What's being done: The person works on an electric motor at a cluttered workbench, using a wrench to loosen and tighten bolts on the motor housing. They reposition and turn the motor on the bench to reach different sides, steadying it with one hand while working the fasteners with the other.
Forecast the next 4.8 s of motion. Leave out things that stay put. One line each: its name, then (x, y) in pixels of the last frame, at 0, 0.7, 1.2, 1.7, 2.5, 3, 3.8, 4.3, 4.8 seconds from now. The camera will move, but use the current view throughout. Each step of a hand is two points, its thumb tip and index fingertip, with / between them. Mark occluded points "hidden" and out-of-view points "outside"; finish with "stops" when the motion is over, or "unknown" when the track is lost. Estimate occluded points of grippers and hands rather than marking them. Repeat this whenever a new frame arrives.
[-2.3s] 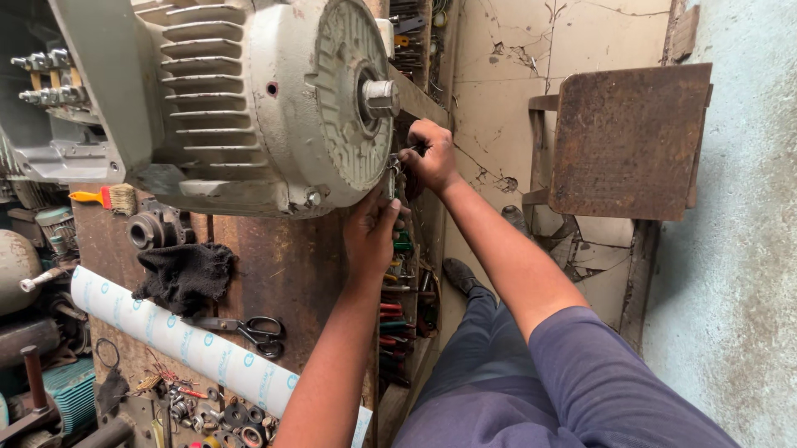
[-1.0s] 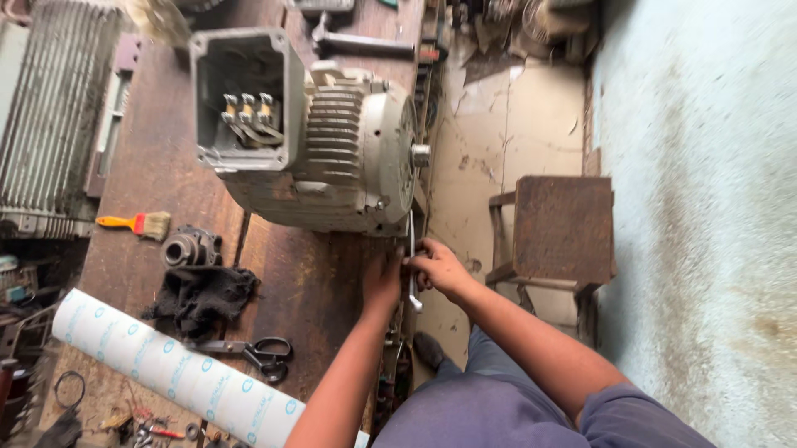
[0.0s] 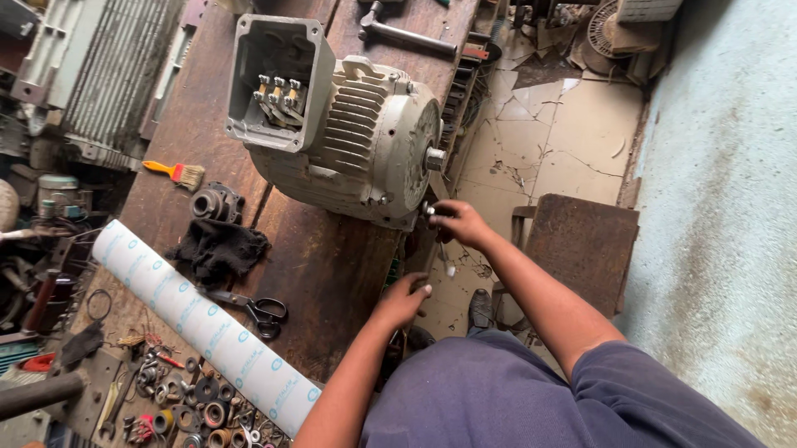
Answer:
silver offset ring wrench: (440, 241) (440, 198) (434, 212) (421, 253) (436, 245) (431, 246) (439, 206) (433, 227) (408, 267)
left hand: (433, 286)/(428, 270) (385, 277)/(380, 274) (379, 274)/(377, 275) (377, 273)/(375, 275) (456, 289)/(454, 281) (439, 278)/(432, 262) (379, 319)/(338, 300) stops
right hand: (430, 217)/(427, 208) (423, 208)/(422, 199) (425, 216)/(425, 201) (418, 216)/(420, 211) (428, 213)/(426, 203) (431, 244)/(433, 232) (434, 215)/(428, 199) (427, 225)/(425, 213) (414, 240)/(409, 236)

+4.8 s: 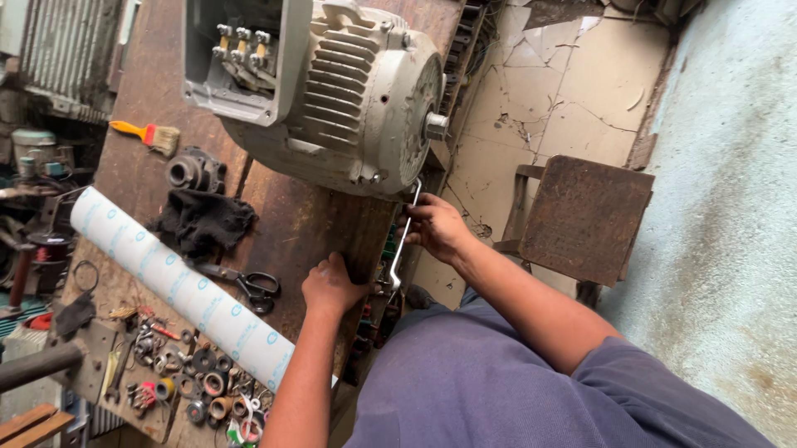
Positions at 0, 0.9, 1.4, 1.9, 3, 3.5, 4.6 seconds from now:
silver offset ring wrench: (405, 236) (435, 169) (432, 185) (426, 217) (445, 178) (441, 158) (454, 191)
left hand: (378, 290)/(337, 268) (374, 291)/(334, 267) (377, 290)/(336, 266) (377, 290)/(335, 265) (392, 174)/(366, 134) stops
right hand: (411, 209)/(406, 203) (429, 180)/(423, 168) (423, 193)/(422, 177) (415, 201)/(418, 189) (435, 184)/(430, 158) (423, 177)/(422, 157) (448, 199)/(431, 164)

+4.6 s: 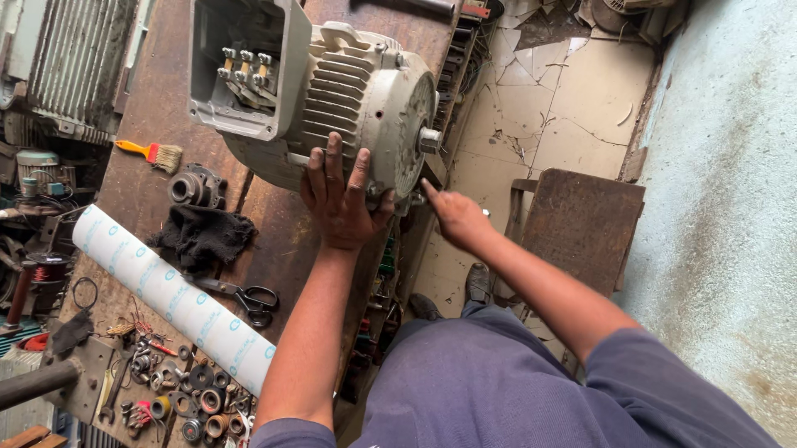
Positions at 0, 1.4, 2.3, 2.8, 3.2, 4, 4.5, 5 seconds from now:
silver offset ring wrench: (450, 205) (407, 248) (530, 237) (443, 196) (437, 180) (419, 230) (450, 206) (441, 167)
right hand: (445, 212)/(427, 180) (407, 212)/(411, 201) (502, 227)/(504, 224) (434, 202)/(433, 191) (424, 190)/(426, 181) (407, 213)/(404, 218) (436, 206)/(437, 199) (431, 181)/(430, 173)

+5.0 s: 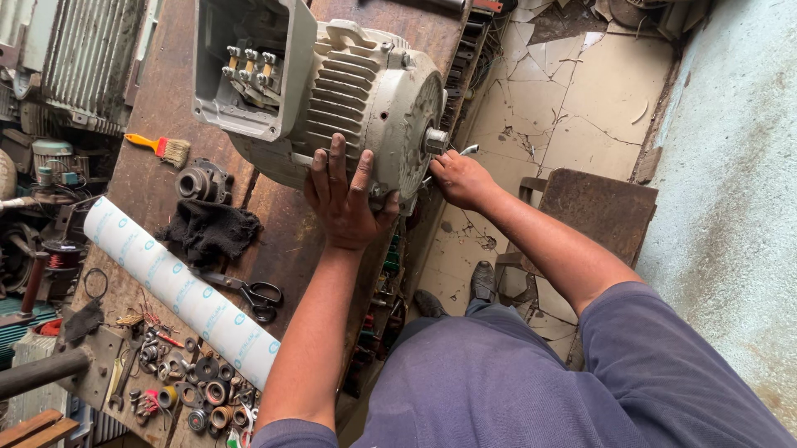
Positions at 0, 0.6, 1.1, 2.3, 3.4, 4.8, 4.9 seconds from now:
silver offset ring wrench: (448, 165) (419, 249) (454, 170) (456, 201) (415, 241) stops
right hand: (438, 179)/(437, 172) (412, 217)/(407, 229) (442, 181)/(442, 174) (445, 201)/(445, 196) (407, 209)/(403, 217) (401, 222)/(397, 218) (403, 212)/(402, 217)

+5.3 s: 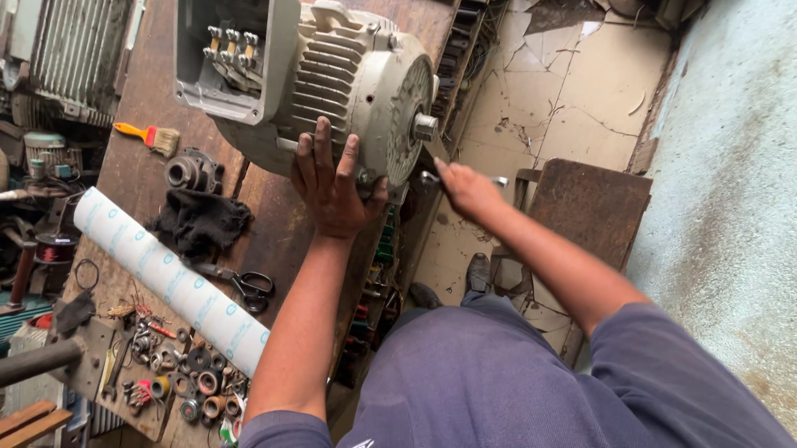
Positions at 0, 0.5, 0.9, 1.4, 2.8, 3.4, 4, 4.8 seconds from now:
silver offset ring wrench: (463, 179) (482, 260) (460, 225) (443, 144) (444, 164) (441, 139) (430, 210) (445, 146)
right hand: (444, 182)/(434, 156) (455, 252)/(455, 256) (442, 220)/(437, 217) (426, 166)/(426, 153) (435, 187)/(445, 170) (431, 166)/(429, 146) (405, 186)/(401, 195) (430, 166)/(428, 148)

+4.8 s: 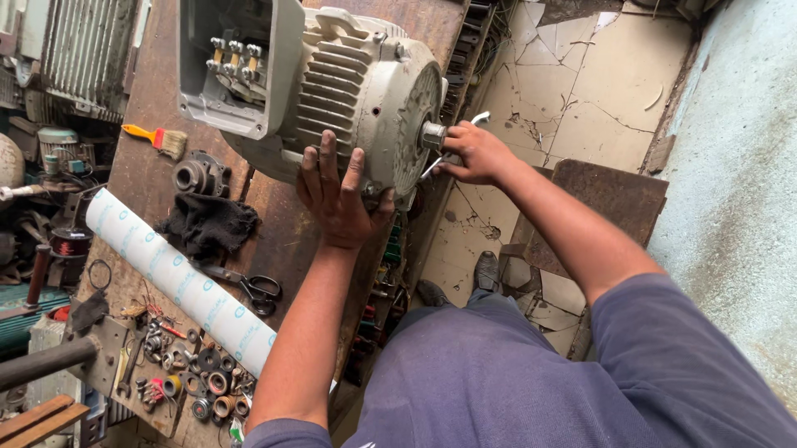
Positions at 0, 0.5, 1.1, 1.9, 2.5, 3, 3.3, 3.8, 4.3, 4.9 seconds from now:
silver offset ring wrench: (453, 148) (452, 126) (443, 152) (434, 174) hidden hidden hidden hidden (439, 199) (432, 181)
left hand: (387, 189)/(356, 151) (399, 192)/(355, 155) (400, 198)/(357, 162) (395, 193)/(354, 158) (409, 201)/(375, 170) (406, 202)/(375, 174) (407, 199)/(375, 172) (405, 195)/(374, 164) (403, 198)/(377, 168) (394, 198)/(358, 165)
right hand: (438, 169)/(436, 150) (438, 166)/(433, 146) (431, 174)/(431, 150) (417, 179)/(425, 156) (427, 178)/(429, 170) (424, 172)/(425, 154) (424, 173)/(428, 162) (416, 186)/(415, 168) (437, 191)/(443, 205) (427, 180)/(439, 178)

